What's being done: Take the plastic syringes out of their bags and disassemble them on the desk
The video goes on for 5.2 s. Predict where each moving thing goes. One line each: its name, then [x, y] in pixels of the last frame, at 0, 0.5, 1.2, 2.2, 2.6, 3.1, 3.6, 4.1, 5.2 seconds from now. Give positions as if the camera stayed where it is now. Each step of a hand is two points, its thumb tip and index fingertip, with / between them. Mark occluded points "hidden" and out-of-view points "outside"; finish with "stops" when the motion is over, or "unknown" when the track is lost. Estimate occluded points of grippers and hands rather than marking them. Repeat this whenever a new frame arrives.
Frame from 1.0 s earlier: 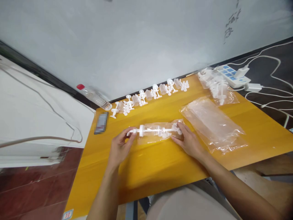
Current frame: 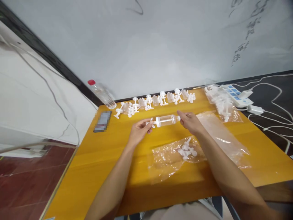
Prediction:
clear syringe barrel: [167, 120] [165, 125] [164, 121] [164, 123] [162, 124] [152, 140] [148, 139] [112, 135] [129, 130]
white syringe plunger: [152, 123] [154, 129] [151, 125] [150, 126] [148, 125] [140, 144] [131, 143] [104, 147] [106, 140]
long white nozzle: [179, 118] [175, 122] [178, 118] [178, 119] [176, 122] [167, 137] [166, 135] [134, 128] [124, 126]
left hand: [154, 123]/[153, 121] [158, 123]/[159, 126] [160, 126]/[157, 122] [159, 129]/[156, 122] [155, 123]/[154, 123] [145, 135]/[146, 139] [139, 143]/[136, 138] [101, 139]/[104, 140] [107, 140]/[104, 138]
right hand: [176, 111]/[184, 123] [174, 115]/[184, 124] [173, 115]/[177, 126] [173, 116]/[179, 128] [170, 120]/[176, 129] [164, 142]/[163, 141] [161, 139]/[159, 139] [135, 131]/[135, 131] [123, 125]/[131, 129]

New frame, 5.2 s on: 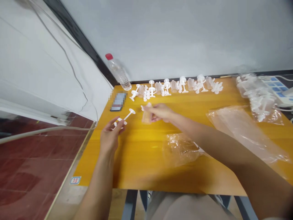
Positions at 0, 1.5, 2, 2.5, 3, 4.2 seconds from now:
clear syringe barrel: [147, 114] [138, 111] stops
white syringe plunger: [124, 119] [128, 116] [131, 115] stops
clear plastic bag: [184, 149] [184, 149] [184, 149] [187, 144] [185, 143] [192, 129]
left hand: [126, 120]/[121, 118] [131, 116]/[123, 109] [166, 152]/[164, 158] [170, 146]/[170, 151] [178, 158]/[186, 158] [184, 134]/[188, 123]
right hand: [142, 107]/[148, 112] [145, 116]/[144, 112] [215, 144]/[216, 137] [208, 148]/[204, 141] [209, 144]/[204, 138] [212, 125]/[214, 118]

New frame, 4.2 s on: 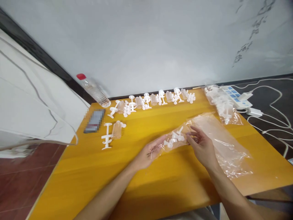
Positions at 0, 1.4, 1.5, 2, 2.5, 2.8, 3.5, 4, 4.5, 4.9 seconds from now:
clear plastic bag: [172, 141] [188, 126] [187, 126] [205, 136] [218, 143] [212, 139] [216, 138] stops
small white nozzle: hidden hidden hidden hidden hidden hidden [154, 148] [128, 134] [126, 134] [124, 134]
small white nozzle: hidden hidden hidden hidden [168, 143] [168, 143] [165, 142] [131, 127] [123, 130] [123, 130]
left hand: [162, 148]/[167, 136] [170, 151]/[162, 133] [170, 151]/[162, 133] [169, 148]/[165, 135] [169, 150]/[165, 136] [170, 151]/[167, 136] [151, 147]/[156, 145] [129, 134]/[129, 133] [130, 140]/[130, 137] [151, 154]/[157, 150]
right hand: [187, 135]/[190, 127] [205, 122]/[208, 110] [205, 122]/[208, 110] unknown

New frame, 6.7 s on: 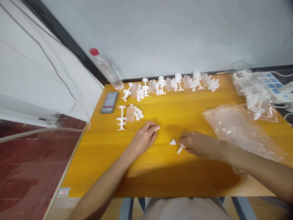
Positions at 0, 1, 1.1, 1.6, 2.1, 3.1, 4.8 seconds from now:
clear plastic bag: [240, 131] [240, 131] [240, 131] [240, 131] [240, 131] [231, 145] hidden
stack of empty clear bags: [239, 131] [239, 131] [239, 131] [239, 131] [239, 131] [230, 145] hidden
small white nozzle: [157, 128] [139, 122] [139, 122] hidden hidden hidden hidden
small white nozzle: [173, 142] [173, 142] [168, 139] [145, 126] hidden hidden hidden
slim white nozzle: [181, 149] [148, 115] [147, 117] [143, 118] hidden hidden hidden
left hand: [158, 132]/[163, 127] [173, 152]/[174, 141] [178, 149]/[181, 143] [143, 127]/[146, 124] [206, 134]/[202, 118] [252, 145]/[238, 127] [237, 136]/[228, 115]
right hand: [188, 150]/[180, 150] [153, 118]/[154, 121] [151, 119]/[154, 121] [165, 114]/[163, 107] [286, 165]/outside [257, 158]/[255, 142] unknown

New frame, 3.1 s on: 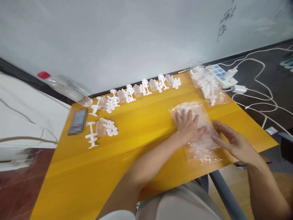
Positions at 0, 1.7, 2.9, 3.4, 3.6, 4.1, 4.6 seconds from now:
clear plastic bag: [197, 132] hidden [223, 113] stops
stack of empty clear bags: [196, 132] hidden [223, 113] stops
clear plastic bag with nozzles: [212, 92] hidden [162, 135] [153, 135] [152, 137] [151, 139] [151, 136]
clear syringe barrel: hidden hidden [173, 132] [167, 132] [166, 134] [162, 137] [163, 134]
white syringe plunger: hidden hidden [158, 129] [154, 131] [153, 133] [148, 136] [138, 134]
left hand: [207, 127]/[198, 115] [186, 124]/[180, 108] [142, 136]/[144, 139] [127, 141]/[131, 141] [131, 144]/[133, 144] [144, 142]/[146, 135] [129, 134]/[127, 133]

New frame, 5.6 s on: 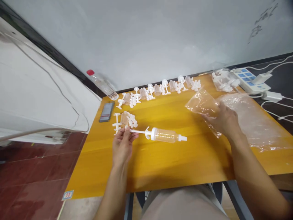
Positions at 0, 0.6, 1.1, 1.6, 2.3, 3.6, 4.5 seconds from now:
clear plastic bag with nozzles: [205, 108] [201, 115] stops
clear syringe barrel: [166, 136] [165, 126] [161, 124] [158, 125] [124, 111] [146, 112] [144, 112]
white syringe plunger: [141, 132] [148, 127] [146, 128] [143, 129] [111, 126] [136, 118] [135, 115]
short white syringe tip: [183, 138] [176, 123] [173, 121] [169, 121] [150, 108] [149, 107] [147, 109]
left hand: [131, 127]/[129, 129] [149, 129]/[146, 125] [154, 131]/[148, 125] [151, 132]/[147, 125] [120, 121]/[113, 120] [137, 111]/[134, 115] [134, 109]/[134, 106]
right hand: [204, 114]/[218, 103] [172, 113]/[182, 127] [171, 117]/[174, 127] [168, 119]/[170, 126] [151, 110]/[151, 111] [144, 112]/[148, 114] [145, 110]/[151, 104]

